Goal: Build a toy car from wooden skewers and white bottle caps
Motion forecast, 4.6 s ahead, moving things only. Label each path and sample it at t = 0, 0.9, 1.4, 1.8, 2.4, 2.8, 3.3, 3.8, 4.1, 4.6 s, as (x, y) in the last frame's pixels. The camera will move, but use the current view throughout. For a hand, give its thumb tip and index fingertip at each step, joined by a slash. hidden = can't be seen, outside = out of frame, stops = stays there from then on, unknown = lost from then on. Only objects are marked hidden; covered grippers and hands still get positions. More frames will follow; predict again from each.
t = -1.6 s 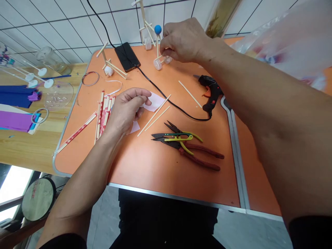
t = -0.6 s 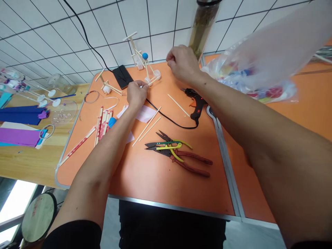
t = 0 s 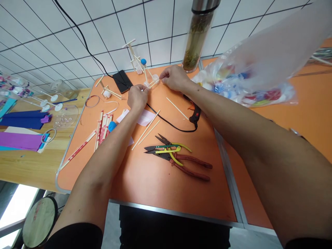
short wooden skewer: (154, 84) (154, 84) (154, 85) (153, 86) (154, 114) (192, 108) (165, 131) stops
white bottle cap: hidden hidden hidden hidden (136, 127) (146, 128) (147, 130) (154, 136) (156, 134) (156, 129)
left hand: (148, 89)/(147, 92) (147, 89)/(148, 92) (147, 89)/(147, 92) (146, 90)/(147, 93) (143, 119)/(145, 112) (153, 114)/(158, 117) (148, 141)/(161, 120) (161, 146)/(170, 127) (162, 142)/(159, 125) (158, 132)/(163, 121)
right hand: (161, 81)/(158, 79) (162, 81)/(157, 81) (163, 82)/(157, 82) (162, 80)/(155, 79) (159, 115)/(155, 116) (191, 113)/(186, 113) (171, 136)/(160, 131) (171, 137)/(163, 133) (170, 136)/(162, 132) (172, 134)/(166, 135)

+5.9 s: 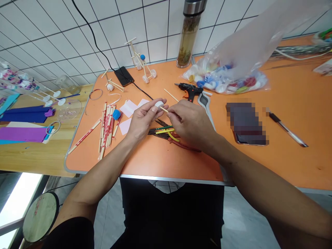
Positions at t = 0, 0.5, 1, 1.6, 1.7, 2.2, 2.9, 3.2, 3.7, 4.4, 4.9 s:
white bottle cap: (159, 104) (159, 105) (157, 104) (158, 104) (158, 105) (152, 104) (159, 107) (160, 106) (159, 106) (160, 106) (162, 111)
left hand: (160, 105)/(162, 100) (162, 108)/(164, 100) (160, 106)/(161, 104) (161, 105)/(161, 105) (162, 106)/(163, 106) (158, 106)/(152, 102) (164, 114)/(162, 102) (162, 111)/(161, 99) (162, 109)/(159, 100) (165, 113)/(162, 100) (161, 109)/(164, 108)
right hand: (169, 112)/(167, 118) (168, 113)/(167, 119) (167, 114)/(166, 118) (167, 114)/(166, 118) (167, 114)/(166, 118) (171, 109)/(168, 111) (170, 111)/(166, 112) (170, 111)/(167, 114) (168, 112)/(166, 115) (169, 112)/(169, 118) (168, 112)/(165, 115)

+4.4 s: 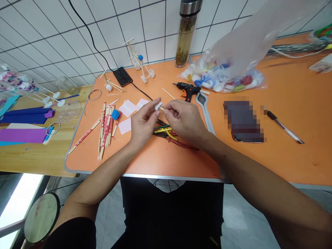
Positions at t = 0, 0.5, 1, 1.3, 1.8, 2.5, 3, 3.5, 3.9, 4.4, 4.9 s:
short wooden skewer: (163, 109) (166, 111) (165, 110) (166, 109) (160, 117) (156, 110) (157, 108) (160, 113) (161, 114) (159, 115) (160, 112)
white bottle cap: (158, 106) (160, 110) (160, 110) (159, 110) (154, 121) (146, 119) (146, 118) hidden hidden hidden hidden
white bottle cap: hidden hidden hidden hidden hidden (185, 119) (174, 108) (169, 112) (165, 114) (166, 114) (159, 120)
left hand: (163, 112)/(160, 100) (159, 108)/(162, 107) (159, 111)/(163, 107) (157, 109)/(162, 106) (163, 112)/(160, 115) (152, 114)/(151, 115) (153, 114)/(152, 114) (156, 118)/(155, 118) (157, 118)/(156, 119) (156, 117)/(153, 118) (162, 116)/(160, 118)
right hand: (167, 111)/(167, 117) (166, 111)/(163, 115) (163, 111)/(162, 114) (167, 110)/(163, 111) (164, 115)/(159, 117) (188, 121)/(187, 121) (178, 112)/(178, 115) (171, 115)/(164, 112) (167, 119)/(157, 107) (164, 119)/(161, 110) (162, 117)/(157, 117)

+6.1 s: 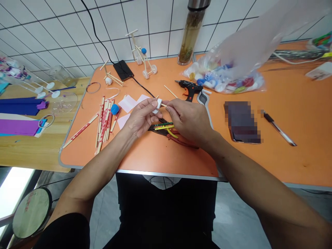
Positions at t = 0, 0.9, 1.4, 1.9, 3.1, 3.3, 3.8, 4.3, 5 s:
white bottle cap: (159, 103) (163, 108) (168, 106) (170, 104) (171, 105) (169, 105) (168, 103) (169, 105) hidden
left hand: (162, 100)/(158, 102) (168, 105)/(159, 111) (166, 105)/(156, 110) (165, 107)/(153, 109) (161, 108)/(153, 110) (160, 107)/(151, 109) (161, 106)/(152, 108) (161, 106)/(152, 108) (164, 113)/(158, 113)
right hand: (168, 107)/(165, 110) (159, 115)/(157, 100) (160, 113)/(160, 104) (161, 111)/(162, 103) (161, 115)/(162, 105) (163, 114)/(162, 100) (168, 96)/(163, 99) (168, 101)/(165, 104) (165, 111)/(164, 114)

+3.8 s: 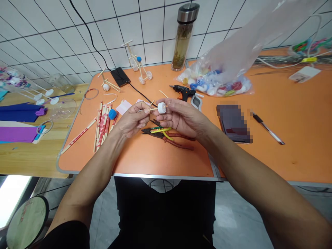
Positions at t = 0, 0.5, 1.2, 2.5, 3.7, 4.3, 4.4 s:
left hand: (155, 111)/(148, 112) (155, 111)/(147, 113) (159, 117)/(154, 117) (155, 107)/(153, 108) (153, 106)/(151, 109) stops
right hand: (161, 102)/(158, 104) (161, 106)/(159, 109) (160, 115)/(159, 118) (164, 110)/(162, 113) stops

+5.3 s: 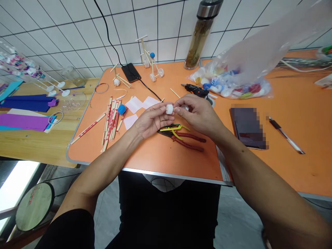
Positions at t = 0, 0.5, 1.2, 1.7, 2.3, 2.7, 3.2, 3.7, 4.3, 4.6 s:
left hand: (169, 106)/(171, 105) (169, 110)/(171, 106) (166, 111)/(170, 105) (168, 109)/(170, 104) (164, 107)/(168, 103) (165, 104)/(165, 104) (165, 105)/(164, 105) (165, 104)/(162, 105) (173, 109)/(166, 113) (164, 105)/(158, 108)

